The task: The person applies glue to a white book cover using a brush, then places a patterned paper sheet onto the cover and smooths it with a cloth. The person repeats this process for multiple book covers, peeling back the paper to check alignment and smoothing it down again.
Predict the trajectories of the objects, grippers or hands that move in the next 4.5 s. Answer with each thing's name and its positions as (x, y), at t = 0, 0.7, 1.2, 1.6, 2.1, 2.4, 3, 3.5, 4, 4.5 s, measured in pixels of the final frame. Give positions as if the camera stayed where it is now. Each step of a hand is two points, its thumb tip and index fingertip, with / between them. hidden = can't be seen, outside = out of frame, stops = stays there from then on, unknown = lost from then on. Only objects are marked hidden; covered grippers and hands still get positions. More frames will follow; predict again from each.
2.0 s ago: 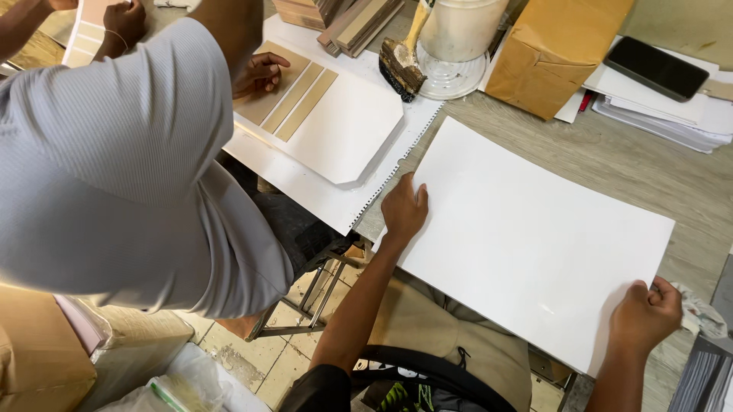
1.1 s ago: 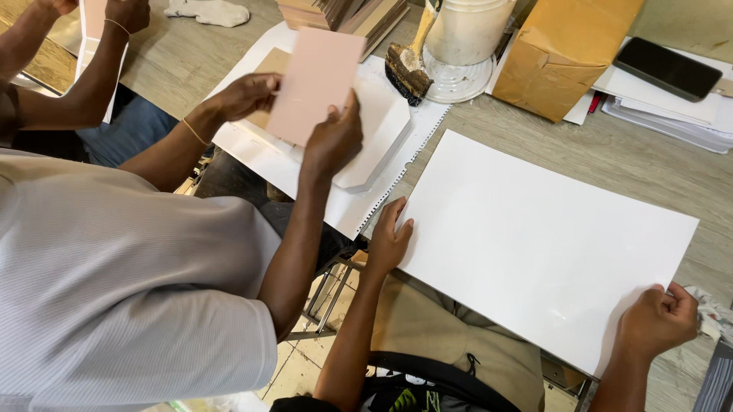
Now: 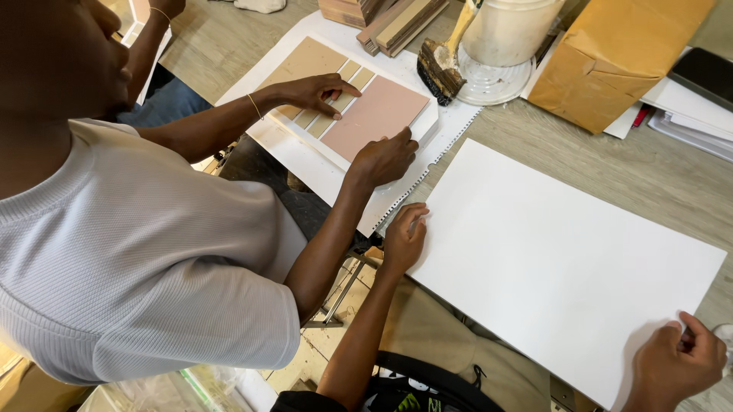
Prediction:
right hand: (677, 333)/(681, 319) (685, 338)/(682, 323) (685, 338)/(681, 323) (685, 340)/(681, 326) (686, 341)/(681, 326) (685, 340)/(680, 326) (685, 339)/(680, 325) (688, 339)/(680, 325) stops

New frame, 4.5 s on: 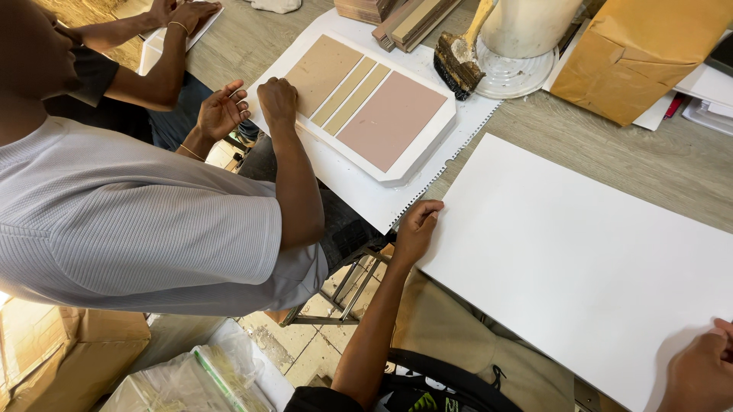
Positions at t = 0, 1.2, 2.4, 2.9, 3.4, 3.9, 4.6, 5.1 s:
white book cover with pink and tan boards: (355, 100) (355, 100) (355, 100) (355, 100) (472, 169) (574, 241) (560, 248) (563, 250)
left hand: (434, 220)/(444, 214) (435, 220)/(446, 214) (414, 209)/(415, 196) (421, 206)/(419, 181) (527, 224)/(541, 230) (507, 225)/(534, 217) (506, 291)/(516, 297) (636, 245)/(651, 223)
right hand: (725, 345)/(716, 330) (721, 342)/(715, 327) (716, 345)/(710, 325) (714, 345)/(711, 324) (714, 345)/(711, 321) outside/(709, 291) (731, 262)/(701, 262) (653, 267)/(659, 265)

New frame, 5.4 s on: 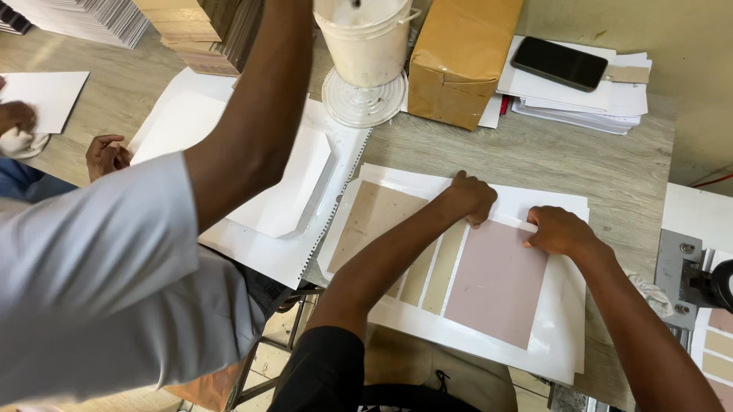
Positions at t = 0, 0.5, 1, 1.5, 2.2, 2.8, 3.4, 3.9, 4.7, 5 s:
crumpled white cloth: (651, 295) (651, 295) (624, 301) (554, 211) (462, 197) (495, 203) (523, 212) (356, 168) (416, 196) (440, 207)
left hand: (476, 231)/(482, 218) (493, 242)/(494, 227) (494, 242)/(507, 233) (504, 256)/(502, 224) (472, 242)/(463, 219) (431, 222)/(422, 200) (414, 218)/(394, 190) (384, 218)/(389, 205) (380, 224)/(386, 216) (388, 229)/(393, 216)
right hand: (528, 247)/(534, 237) (517, 259)/(524, 244) (634, 296)/(626, 288) (538, 241)/(528, 238) (466, 219)/(461, 214) (493, 224)/(488, 224) (522, 257)/(508, 242) (362, 188)/(357, 183) (372, 188)/(379, 187) (445, 211)/(444, 212)

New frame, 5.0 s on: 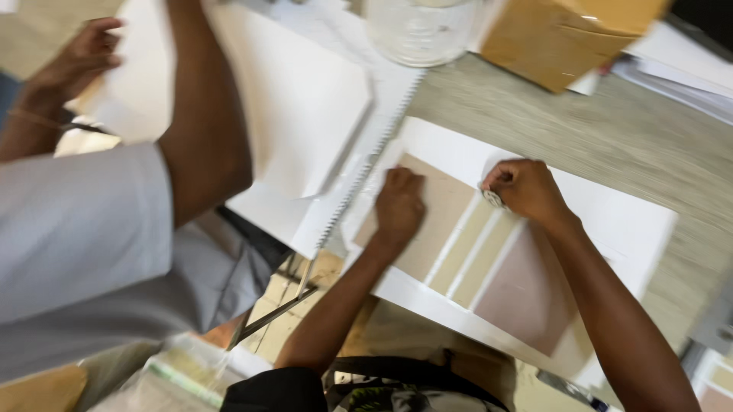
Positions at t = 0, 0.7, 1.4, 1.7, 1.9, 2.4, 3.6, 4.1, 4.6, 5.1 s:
white book cover with pink and tan boards: (467, 252) (473, 257) (474, 261) (511, 273) (558, 274) (503, 292) (487, 273) (479, 252) (470, 249) (476, 253)
crumpled white cloth: (493, 196) (588, 230) (698, 270) (698, 270) (698, 270) (698, 270) (698, 270) (698, 270) (698, 270) (690, 255)
left hand: (417, 203)/(425, 189) (399, 200)/(415, 187) (407, 202)/(413, 202) (400, 256)/(371, 215) (428, 268)/(421, 213) (515, 237)/(539, 229) (423, 216)/(436, 190) (486, 222)/(494, 193) (524, 250)/(534, 227) (541, 264)/(569, 245)
right hand: (489, 193)/(487, 194) (640, 235)/(649, 235) (490, 201)/(486, 205) (567, 242)/(561, 240) (695, 311)/(688, 290) (522, 353)/(521, 347) (578, 283)/(600, 261) (569, 268)/(597, 248) (569, 275)/(584, 258) (672, 265)/(672, 247)

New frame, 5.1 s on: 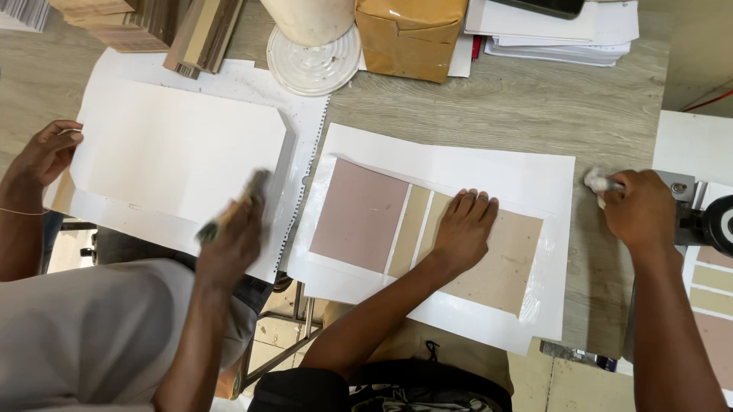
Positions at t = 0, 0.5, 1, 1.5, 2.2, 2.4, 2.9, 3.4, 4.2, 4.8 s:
white book cover with pink and tan boards: (419, 233) (421, 231) (420, 237) (419, 234) (418, 235) (418, 237) (413, 238) (417, 235) (416, 239) (420, 253)
crumpled white cloth: (600, 183) (531, 196) (510, 197) (496, 193) (501, 202) (406, 175) (452, 191) (375, 170) (582, 190) (582, 190)
left hand: (479, 228)/(496, 204) (474, 228)/(490, 215) (474, 223)/(452, 191) (439, 217)/(420, 184) (396, 199)/(374, 168) (386, 196)/(372, 176) (372, 198)/(351, 178) (354, 199)/(355, 191) (347, 206)/(348, 201) (330, 188)/(305, 167)
right hand: (602, 199)/(598, 183) (537, 212)/(522, 208) (528, 208)/(516, 206) (509, 206)/(501, 197) (509, 210)/(501, 203) (420, 183)/(416, 177) (468, 198)/(461, 190) (390, 176)/(387, 173) (500, 183)/(516, 167) (334, 184)/(331, 180)

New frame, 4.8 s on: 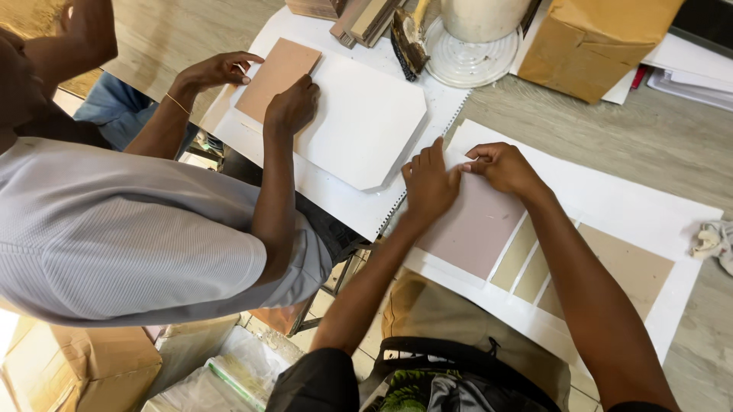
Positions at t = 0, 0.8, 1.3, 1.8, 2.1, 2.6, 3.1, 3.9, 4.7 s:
white book cover with pink and tan boards: (533, 257) (567, 290) (568, 300) (603, 267) (479, 305) (483, 311) (472, 309) (482, 284) (491, 250)
left hand: (461, 173)/(444, 148) (465, 193)/(464, 201) (438, 191)/(470, 221) (470, 236)/(487, 217) (676, 248)/(645, 242) (606, 302)/(606, 304) (601, 277)/(600, 288) (585, 222)/(582, 233) (559, 231)/(589, 203)
right hand: (464, 171)/(460, 167) (472, 208)/(463, 204) (507, 200)/(505, 206) outside (677, 381)/(672, 371) (621, 301)/(613, 297) (611, 294)/(596, 279) (610, 345)/(590, 353) (581, 287)/(619, 275)

